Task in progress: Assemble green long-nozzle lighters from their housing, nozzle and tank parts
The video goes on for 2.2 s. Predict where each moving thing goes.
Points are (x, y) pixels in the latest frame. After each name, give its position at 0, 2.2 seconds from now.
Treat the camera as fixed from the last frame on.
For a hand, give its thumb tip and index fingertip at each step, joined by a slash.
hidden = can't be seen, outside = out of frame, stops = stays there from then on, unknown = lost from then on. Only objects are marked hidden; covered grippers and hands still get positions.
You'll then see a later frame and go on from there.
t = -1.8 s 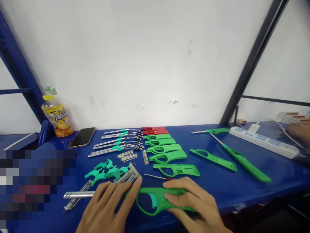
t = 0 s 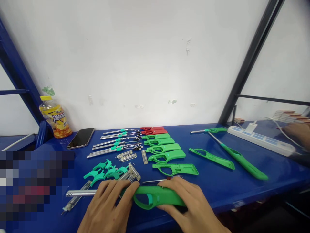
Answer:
assembled green long-nozzle lighter: (148, 195) (256, 157)
right hand: (160, 201)/(159, 186) (222, 165)/(220, 159)

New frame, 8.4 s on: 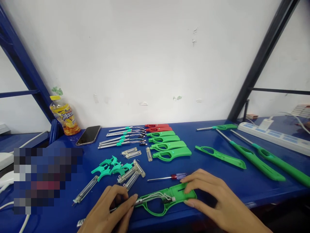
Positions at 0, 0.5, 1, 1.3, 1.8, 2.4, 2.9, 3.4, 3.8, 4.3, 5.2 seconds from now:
teal plastic trigger: hidden hidden hidden hidden hidden hidden (110, 171) (130, 185) (152, 199) (155, 206) (158, 203)
right hand: (185, 201)/(185, 199) (185, 203)/(186, 200) (167, 211)/(167, 200) (168, 204)/(166, 200) (169, 202)/(168, 201) (170, 199)/(171, 201) (170, 201)/(173, 204) (170, 200)/(172, 203) (171, 197)/(173, 203) (173, 192)/(174, 198) (171, 197)/(174, 202)

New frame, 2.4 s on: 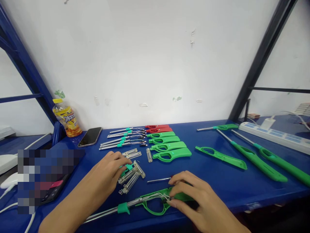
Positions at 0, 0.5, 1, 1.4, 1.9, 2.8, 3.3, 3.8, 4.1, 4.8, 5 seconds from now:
teal plastic trigger: hidden (111, 172) (130, 185) (151, 199) (155, 206) (158, 203) (160, 202) (159, 201) stops
left hand: (125, 164)/(132, 165) (116, 170)/(116, 174) unknown
right hand: (169, 200)/(171, 202) (170, 201)/(172, 205) (169, 200)/(171, 203) (170, 198)/(172, 203) (173, 193)/(173, 199) (171, 198)/(173, 203) (170, 199)/(172, 203) (170, 200)/(172, 203) (170, 199)/(172, 202) (171, 196)/(172, 200) (171, 195)/(172, 199)

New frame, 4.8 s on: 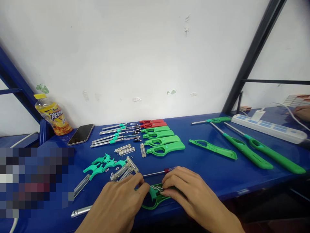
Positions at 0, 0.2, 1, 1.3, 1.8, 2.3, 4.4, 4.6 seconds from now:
metal nozzle with teal collar: (119, 199) (119, 199) (119, 199) (119, 199) (119, 199) (119, 199) (134, 196) (139, 194)
left hand: (127, 193)/(146, 194) (128, 194)/(144, 198) (132, 201)/(145, 202) (143, 201)/(148, 203) (143, 201)/(148, 205) (139, 200)/(149, 202) (110, 201)/(131, 206) (114, 199)/(138, 199)
right hand: (163, 190)/(164, 193) (163, 189)/(164, 193) (164, 190)/(164, 194) (164, 195)/(165, 197) (165, 197)/(166, 202) (163, 197)/(166, 201) (161, 201)/(165, 203) (161, 202)/(165, 203)

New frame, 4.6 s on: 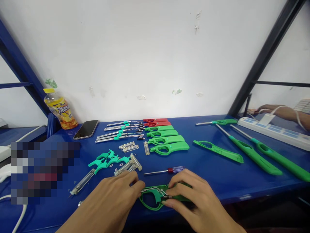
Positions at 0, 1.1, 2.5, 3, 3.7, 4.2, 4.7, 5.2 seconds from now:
metal nozzle with teal collar: (142, 191) (124, 196) stops
clear fuel tank: (147, 148) (147, 148) (147, 148) (147, 148) (150, 156) (150, 155) (151, 157) (148, 147)
left hand: (117, 194)/(140, 195) (114, 161)/(120, 167) (111, 168)/(112, 174) (114, 185)/(113, 189) (115, 174)/(111, 186) (118, 169)/(116, 180) (122, 162)/(122, 170) (122, 157)/(122, 162)
right hand: (164, 200)/(168, 201) (182, 161)/(175, 148) (148, 168)/(141, 174) (165, 163)/(142, 147) (158, 158)/(142, 150) (152, 159)/(150, 160) (159, 157)/(151, 158) (158, 151)/(143, 136)

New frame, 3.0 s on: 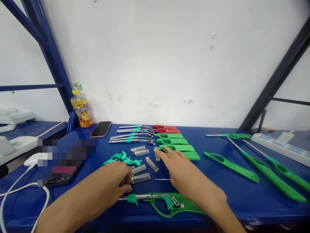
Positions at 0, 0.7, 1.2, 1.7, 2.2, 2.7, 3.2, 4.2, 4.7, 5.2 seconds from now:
clear fuel tank: (157, 154) (160, 161) (160, 161) (161, 163) (159, 153) (160, 153) (158, 155) (159, 152) (157, 155) (152, 159)
small metal valve lever: hidden hidden hidden hidden hidden (147, 151) (146, 151) (147, 152) (147, 155) (145, 159)
left hand: (126, 186)/(125, 189) (129, 174)/(125, 186) (133, 170)/(130, 180) (137, 163)/(136, 171) (138, 158)/(137, 164) (142, 152)/(146, 154) (143, 146)/(147, 149) (149, 148)/(148, 149) (151, 150)/(141, 158) (149, 154)/(130, 164)
right hand: (177, 171)/(154, 152) (170, 164)/(154, 154) (164, 164)/(161, 165) (171, 164)/(162, 164) (170, 157)/(157, 141) (160, 155)/(155, 153) (157, 158)/(153, 155) (159, 155)/(154, 152) (158, 157)/(153, 158) (167, 161)/(155, 168)

